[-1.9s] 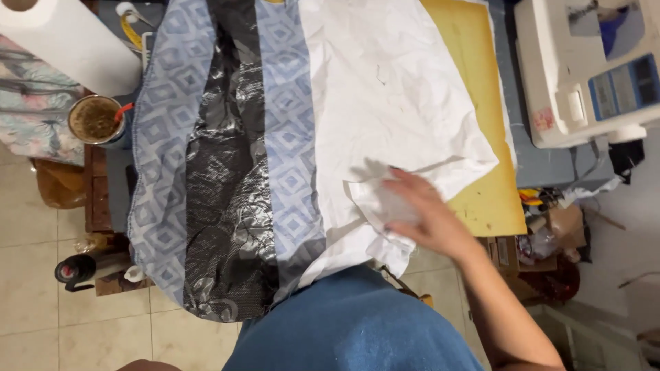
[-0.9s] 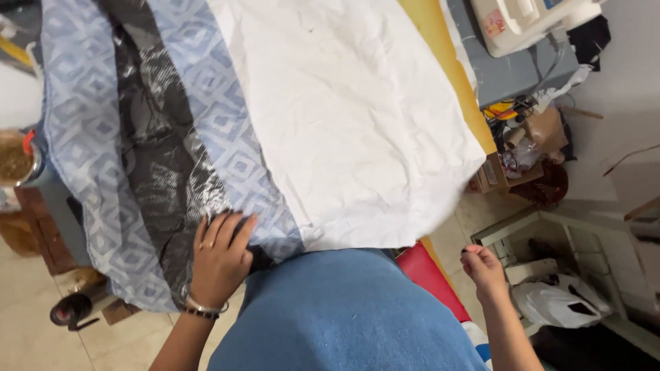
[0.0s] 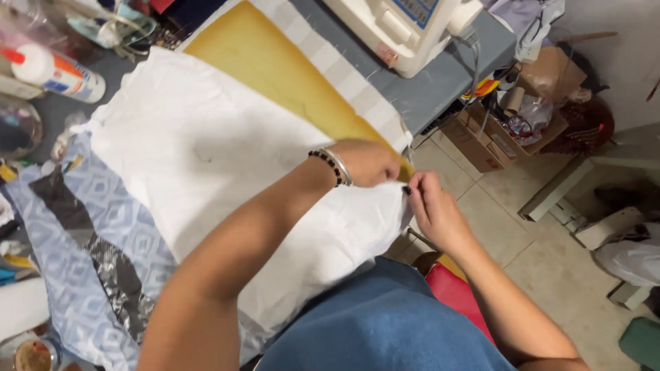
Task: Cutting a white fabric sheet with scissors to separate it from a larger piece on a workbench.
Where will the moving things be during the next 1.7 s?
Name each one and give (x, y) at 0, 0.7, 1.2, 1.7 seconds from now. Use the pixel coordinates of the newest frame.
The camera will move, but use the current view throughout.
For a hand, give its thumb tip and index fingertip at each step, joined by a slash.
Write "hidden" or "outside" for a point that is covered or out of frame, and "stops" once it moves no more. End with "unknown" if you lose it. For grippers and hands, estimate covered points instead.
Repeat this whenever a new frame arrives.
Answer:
white, blue and black patchwork fabric: (170, 222) (218, 209) (218, 204) (212, 203)
left hand: (382, 172)/(389, 181) (398, 168)/(392, 182) (256, 67)/(252, 66) (243, 25)/(235, 14)
right hand: (411, 193)/(411, 186) (399, 211)/(397, 193) (420, 203)/(417, 197) (422, 207)/(424, 200)

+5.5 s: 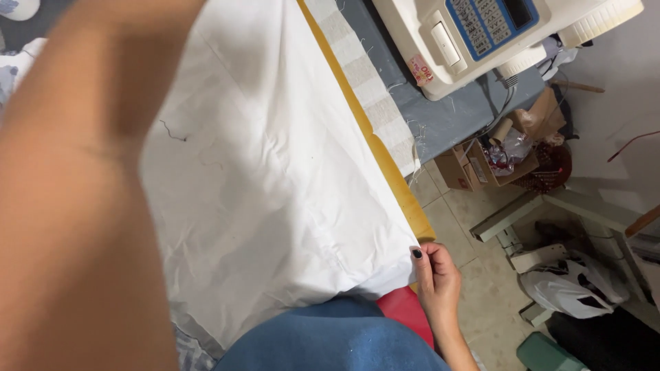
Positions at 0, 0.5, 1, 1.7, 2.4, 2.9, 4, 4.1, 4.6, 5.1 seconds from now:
white, blue and black patchwork fabric: (211, 175) (239, 174) (157, 225) (166, 215) (163, 253) (141, 261) (139, 279) (125, 273) (149, 256) (116, 302)
right hand: (417, 250)/(415, 257) (434, 232)/(432, 237) (433, 225)/(435, 227) (361, 68)/(371, 69) (254, 273)/(253, 230) (253, 277)/(253, 234) (210, 303)/(209, 263) (207, 320)/(206, 270) (255, 343)/(252, 332) (229, 365)/(220, 364)

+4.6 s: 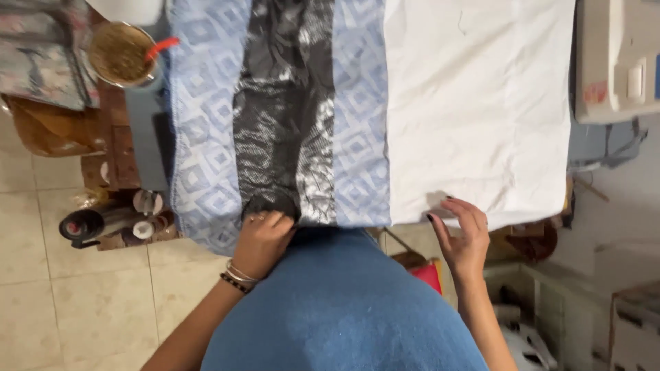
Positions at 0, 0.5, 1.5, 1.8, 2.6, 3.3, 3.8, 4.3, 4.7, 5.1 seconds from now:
white, blue and black patchwork fabric: (382, 103) (390, 114) (415, 101) (421, 101) (421, 85) (405, 56) (401, 47) (385, 41) (380, 33) (385, 32)
left hand: (293, 231)/(289, 225) (316, 149)/(301, 161) (419, 184)/(429, 174) (411, 167)/(408, 180) (380, 140)/(393, 129) (415, 154)/(438, 137) (368, 155)/(386, 132) (192, 116)/(178, 111) (232, 68)/(213, 17) (311, 92)/(331, 66)
right hand: (427, 217)/(441, 203) (415, 220)/(416, 213) (447, 179)/(444, 189) (447, 186)/(445, 165) (477, 141)/(474, 143) (465, 153)/(458, 150) (434, 159)/(426, 156) (434, 153)/(429, 146) (422, 158)/(424, 143) (422, 153)/(425, 142)

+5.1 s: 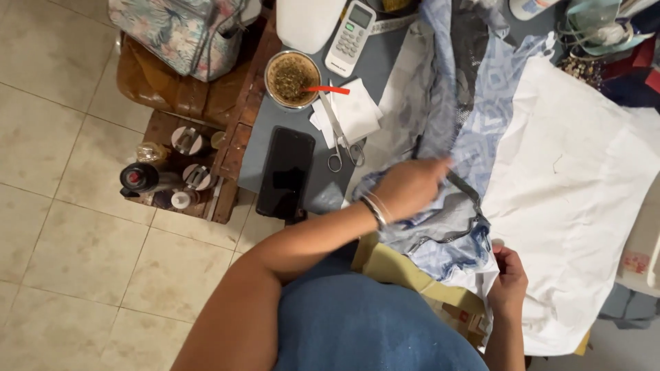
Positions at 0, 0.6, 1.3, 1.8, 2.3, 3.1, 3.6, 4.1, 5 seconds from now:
white, blue and black patchwork fabric: (500, 149) (496, 170) (553, 200) (553, 200) (528, 187) (529, 201) (529, 202) (532, 207) (527, 202)
metal scissors: (336, 132) (357, 114) (524, 255) outside outside (642, 335) outside outside (623, 329)
left hand: (430, 175)/(455, 162) (342, 153)/(345, 152) (504, 304)/(534, 312) (596, 314)/(576, 323) (527, 245)/(520, 228) (510, 294)/(512, 288) (517, 288)/(520, 284) (520, 294)/(520, 290) (506, 303)/(523, 305)
right hand: (485, 258)/(491, 250) (524, 262)/(527, 255) (564, 356)/(553, 328) (550, 343)/(557, 325) (552, 331)/(527, 317) (516, 302)/(517, 299) outside outside (505, 308)/(508, 304)

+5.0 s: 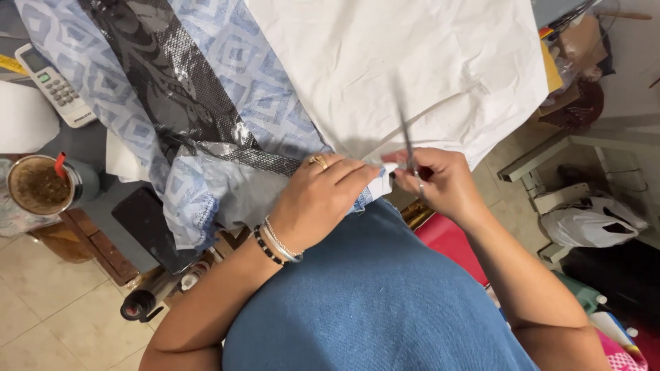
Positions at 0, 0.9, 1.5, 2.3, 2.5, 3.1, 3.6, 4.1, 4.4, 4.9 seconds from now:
white, blue and black patchwork fabric: (287, 77) (298, 80) (293, 84) (295, 86) (298, 87) (306, 91) stops
metal scissors: (407, 142) (440, 142) (405, 154) (400, 156) (397, 173) (467, 228) (463, 252) (462, 254) (461, 252) (456, 257)
left hand: (366, 180)/(375, 169) (369, 168)/(368, 168) (374, 171)/(378, 170) (372, 178)/(377, 173) (375, 185)/(381, 181) (389, 191)/(384, 196) (389, 196)/(385, 200) (387, 197)/(385, 200) (388, 197)/(385, 202) (391, 202)/(384, 206)
right hand: (388, 172)/(389, 164) (403, 174)/(411, 170) (385, 184)/(394, 184) (386, 186)/(393, 182) (381, 195)/(389, 188) (487, 255)/(488, 264) (480, 275)/(505, 293) (475, 278)/(502, 296) (474, 279)/(502, 295) (465, 277)/(495, 301)

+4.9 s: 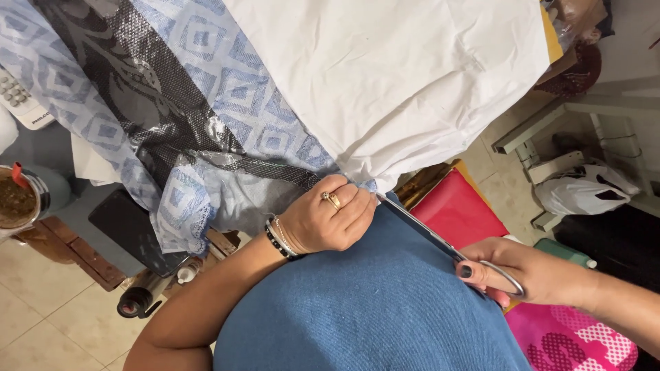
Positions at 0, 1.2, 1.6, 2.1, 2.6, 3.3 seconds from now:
white, blue and black patchwork fabric: (276, 82) (277, 86) (284, 91) (300, 107) (304, 124) (296, 122)
metal scissors: (449, 247) (382, 58) (380, 61) (432, 87) (419, 188) (401, 191)
left hand: (377, 197)/(370, 201) (369, 201)/(352, 190) (370, 198)/(367, 193) (372, 208)/(368, 204) (371, 233)/(380, 204) (364, 223)/(369, 216)
right hand: (458, 269)/(489, 291) (409, 92)/(408, 76) (402, 94)/(399, 62) (441, 119)/(421, 112) (397, 235)/(406, 216) (385, 206)/(393, 206)

